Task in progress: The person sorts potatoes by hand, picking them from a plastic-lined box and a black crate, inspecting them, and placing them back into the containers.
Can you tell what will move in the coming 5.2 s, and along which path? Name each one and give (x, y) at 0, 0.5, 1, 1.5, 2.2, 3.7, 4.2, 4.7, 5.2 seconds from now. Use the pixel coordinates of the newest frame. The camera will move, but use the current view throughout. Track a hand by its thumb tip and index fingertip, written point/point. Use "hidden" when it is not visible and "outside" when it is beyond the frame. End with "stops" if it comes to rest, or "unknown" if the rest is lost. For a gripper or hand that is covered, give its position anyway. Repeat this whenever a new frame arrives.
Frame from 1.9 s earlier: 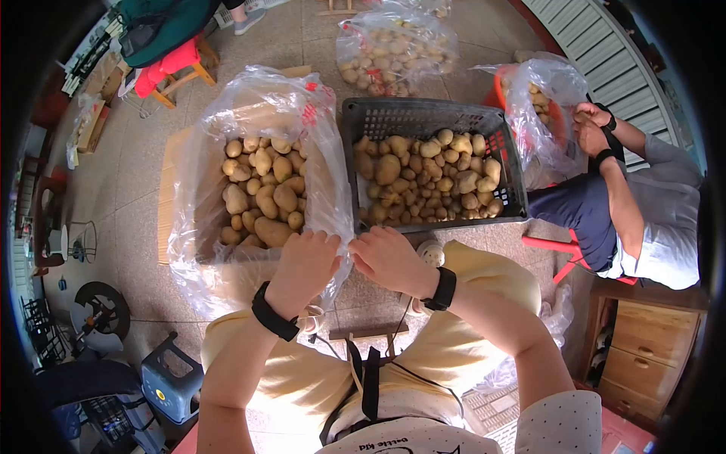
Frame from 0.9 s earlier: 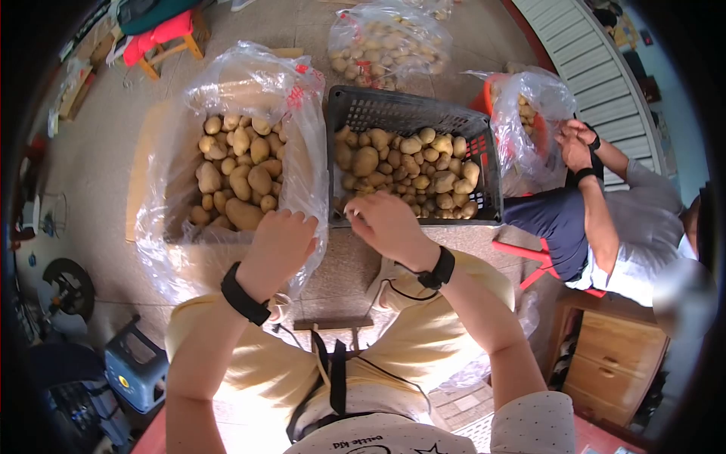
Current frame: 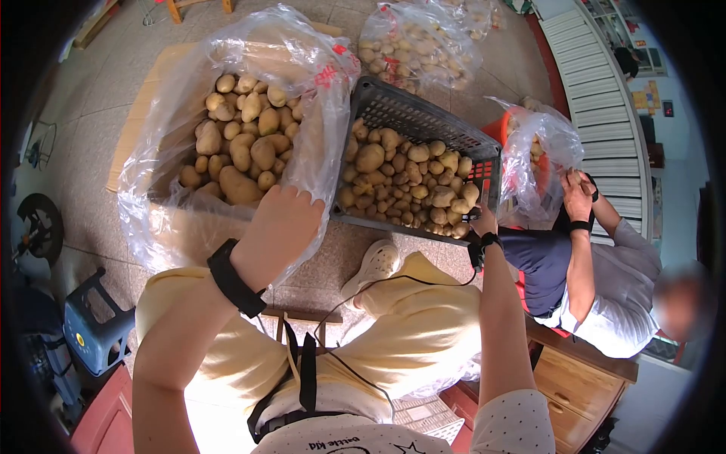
oval yellow-brown potato: hidden hidden hidden (446, 186) (358, 185) (346, 201) (368, 191) (354, 196) (292, 167)
left hand: (311, 225)/(311, 212) (315, 224)/(314, 211) (312, 223)/(311, 208) (313, 223)/(314, 208) (346, 224)/(355, 159) (354, 179)/(341, 201) (363, 197)/(349, 159) (357, 226)/(347, 182) (305, 185)/(282, 166)
right hand: (470, 220)/(475, 204) (466, 209)/(463, 196) (461, 203)/(459, 196) (431, 189)/(441, 178) (378, 176)/(355, 178) (349, 234)/(362, 169) (390, 180)/(353, 201) (380, 185)/(341, 216) (377, 191)/(334, 225)

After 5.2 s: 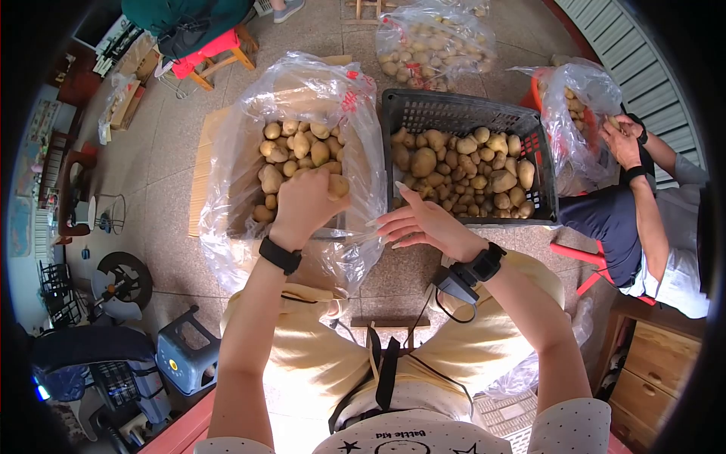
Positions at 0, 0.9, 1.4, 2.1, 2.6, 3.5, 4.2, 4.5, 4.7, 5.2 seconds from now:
left hand: (349, 197)/(327, 186) (451, 236)/(466, 208) (545, 357)/(626, 419) (558, 431)/(631, 432) (538, 447)/(559, 434) (423, 303)/(426, 292) (400, 281)/(402, 268) (400, 244)/(404, 228) (359, 207)/(364, 196) (336, 179)/(339, 178)
right hand: (403, 185)/(380, 225) (413, 195)/(387, 218) (399, 189)/(379, 224) (398, 182)/(376, 218) (397, 182)/(377, 218) (394, 198)/(381, 208) (395, 199)/(381, 209) (398, 194)/(386, 203) (407, 183)/(398, 189) (455, 156)/(455, 161)

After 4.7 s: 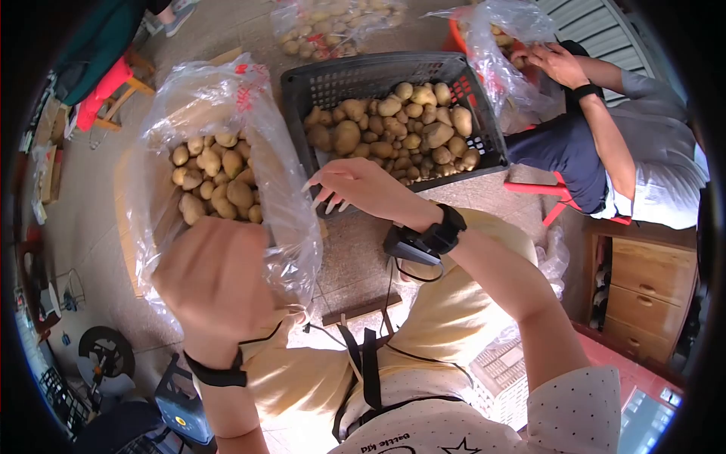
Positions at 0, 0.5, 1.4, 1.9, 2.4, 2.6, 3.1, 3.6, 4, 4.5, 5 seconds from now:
oval golden potato: hidden hidden hidden hidden (347, 117) (327, 137) (300, 205) (308, 228) (294, 222) (289, 221) (228, 223)
left hand: (252, 260)/(251, 246) (220, 224)/(221, 224) (222, 217)/(216, 216) (235, 221)/(231, 215) (233, 220)/(229, 211) (223, 227)/(221, 216) (229, 214)/(220, 188) (280, 237)/(261, 189) (305, 255)/(272, 190) (305, 242)/(279, 188) (258, 218)/(228, 193)
right hand: (321, 180)/(315, 188) (374, 127)/(376, 131) (388, 157)/(375, 134) (381, 154)/(372, 142) (339, 128)/(354, 109) (337, 126)/(340, 123) (321, 172)/(302, 175) (323, 189)/(300, 207) (318, 177)/(296, 217) (315, 180)/(294, 240) (314, 174)/(306, 218)

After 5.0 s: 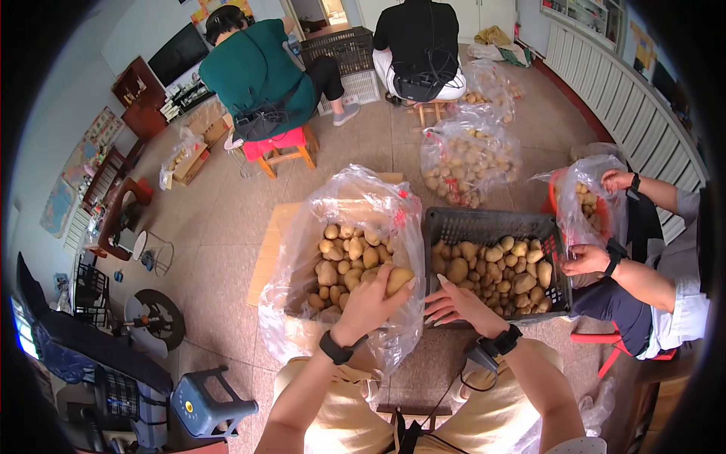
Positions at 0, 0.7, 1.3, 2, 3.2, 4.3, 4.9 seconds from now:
oval golden potato: (398, 281) hidden hidden hidden (326, 297) stops
left hand: (410, 288)/(394, 270) (369, 275)/(354, 270) (339, 286)/(330, 257) (396, 294)/(388, 290) (430, 323)/(423, 320) (432, 324)/(423, 322) (427, 320)/(419, 317)
right hand: (444, 278)/(426, 304) (435, 298)/(429, 294) (439, 292)/(432, 287) (495, 250)/(488, 250) (507, 263)/(508, 264) (524, 264)/(528, 260) (523, 270)/(525, 271)

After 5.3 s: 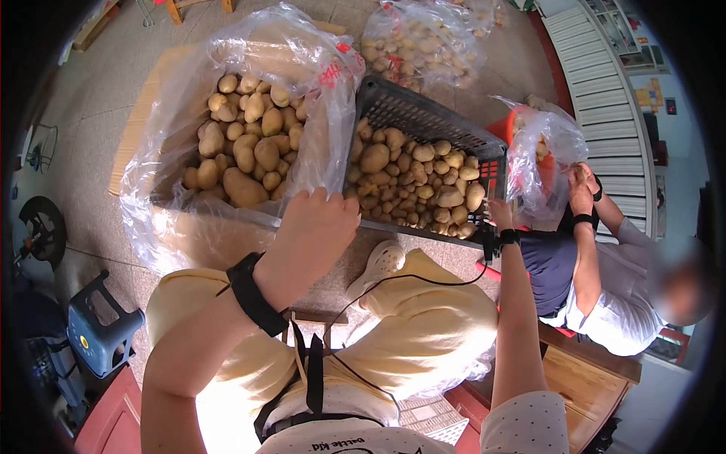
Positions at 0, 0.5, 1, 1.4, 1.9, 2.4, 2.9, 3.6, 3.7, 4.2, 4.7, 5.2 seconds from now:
large tan potato: hidden hidden hidden hidden hidden hidden (445, 205) (387, 188) (379, 188) (365, 184) stops
left hand: (348, 224)/(338, 218) (350, 229)/(340, 226) (348, 225)/(339, 222) (343, 224)/(336, 215) (340, 225)/(333, 216) (339, 226)/(332, 219) (345, 226)/(337, 220) (353, 222)/(351, 177) (363, 230)/(362, 170) (362, 221)/(353, 166) (368, 223)/(371, 160) (378, 230)/(375, 174)
right hand: (489, 200)/(486, 198) (461, 224)/(469, 214) (458, 221)/(471, 203) (456, 235)/(473, 207) (460, 230)/(474, 208) (455, 223)/(468, 203) (439, 204)/(445, 193) (405, 177)/(380, 183) (399, 174)/(367, 183) (396, 171)/(350, 182) (399, 174)/(351, 180) (386, 190)/(354, 186)

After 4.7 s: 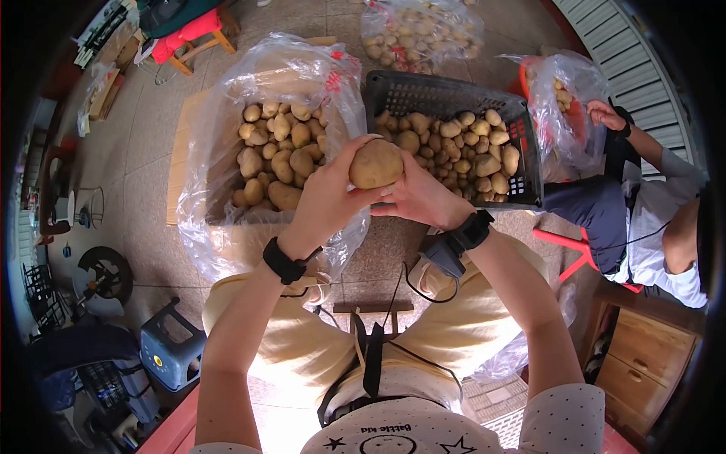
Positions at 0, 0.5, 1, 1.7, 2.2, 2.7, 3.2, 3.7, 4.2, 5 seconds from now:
large tan potato: (375, 165) (373, 166) (367, 172) (369, 170) (353, 164) (281, 145) stops
left hand: (381, 193)/(368, 138) (387, 195)/(374, 149) (382, 192)/(361, 148) (373, 193)/(366, 144) (376, 175)/(349, 159) (296, 153)/(270, 139) (317, 166)/(305, 172) (371, 194)/(350, 205) (374, 199)/(358, 204) (372, 195)/(359, 199)
right hand: (399, 144)/(364, 162) (391, 161)/(368, 167) (380, 168)/(363, 177) (387, 156)/(361, 167) (397, 143)/(378, 175) (396, 153)/(377, 178) (385, 178)/(377, 186) (467, 143)/(470, 151) (500, 175)/(505, 171) (496, 192)/(503, 180)

